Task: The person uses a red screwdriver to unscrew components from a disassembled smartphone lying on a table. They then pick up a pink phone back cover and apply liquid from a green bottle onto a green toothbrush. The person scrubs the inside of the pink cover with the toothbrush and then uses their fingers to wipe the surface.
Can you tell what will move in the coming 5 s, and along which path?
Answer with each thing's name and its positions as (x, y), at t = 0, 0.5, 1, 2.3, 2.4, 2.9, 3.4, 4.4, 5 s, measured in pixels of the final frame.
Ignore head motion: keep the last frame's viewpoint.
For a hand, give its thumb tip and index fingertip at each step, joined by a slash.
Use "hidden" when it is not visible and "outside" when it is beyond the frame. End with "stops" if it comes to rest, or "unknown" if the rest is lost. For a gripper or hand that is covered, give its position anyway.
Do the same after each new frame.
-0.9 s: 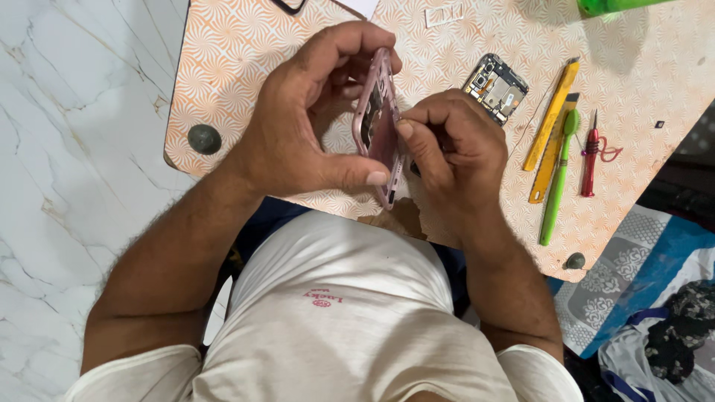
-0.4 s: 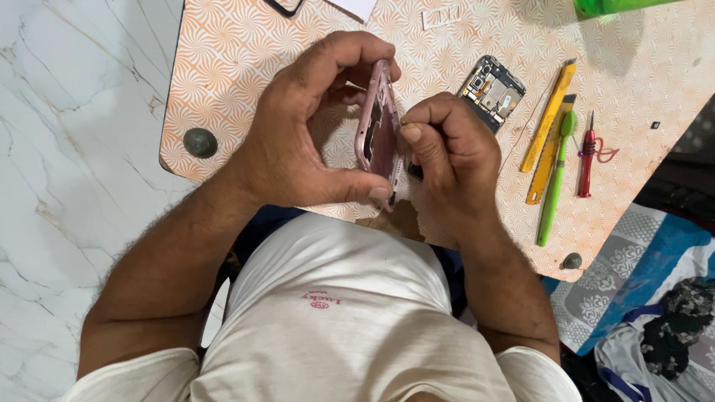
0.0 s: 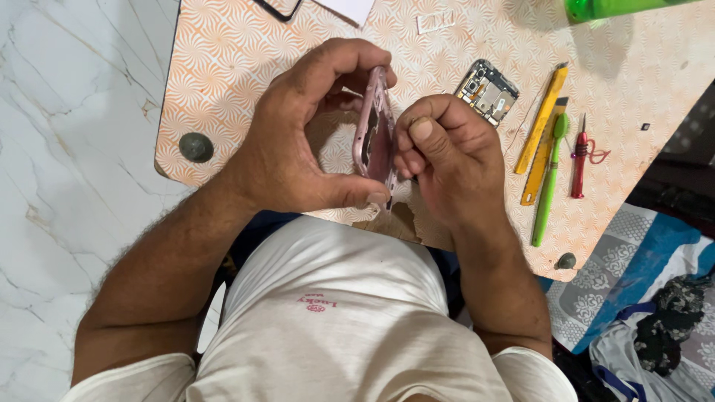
pink phone back cover: (377, 137) (379, 137) (378, 135) (377, 138) (374, 137) (377, 144) (378, 150) stops
left hand: (386, 206)/(373, 63) (388, 204)/(373, 64) (393, 203)/(374, 64) (391, 207)/(378, 73) (388, 206)/(376, 70) (387, 201)/(377, 68) (386, 183)/(377, 60) (386, 176)/(379, 64) (375, 163)/(371, 65)
right hand: (425, 122)/(410, 124) (417, 120)/(412, 117) (397, 121)/(402, 126) (398, 122)/(403, 127) (397, 123)/(401, 124) (393, 131)/(393, 128) (402, 134)/(391, 123) (409, 132)/(394, 128) (440, 114)/(443, 112)

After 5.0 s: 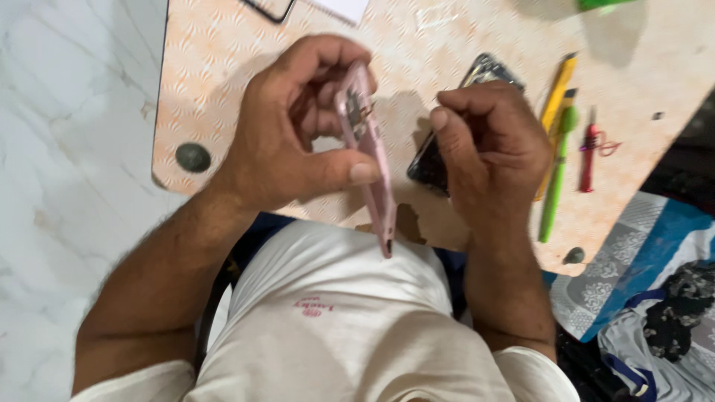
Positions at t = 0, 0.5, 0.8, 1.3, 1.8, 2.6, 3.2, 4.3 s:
pink phone back cover: (368, 154) (377, 166) (389, 163) (391, 168) (389, 167) (383, 160) stops
left hand: (367, 165)/(363, 59) (382, 164)/(380, 66) (394, 164)/(387, 67) (398, 169)/(391, 74) (397, 168)/(388, 72) (389, 160)/(387, 56) (387, 166)/(387, 62) (385, 179)/(385, 73)
right hand: (439, 109)/(442, 107) (459, 34)/(457, 24) (461, 91)/(463, 88) (455, 111)/(463, 104) (447, 108)/(464, 102) (451, 138)/(454, 119) (450, 141)/(448, 120) (414, 141)/(413, 122)

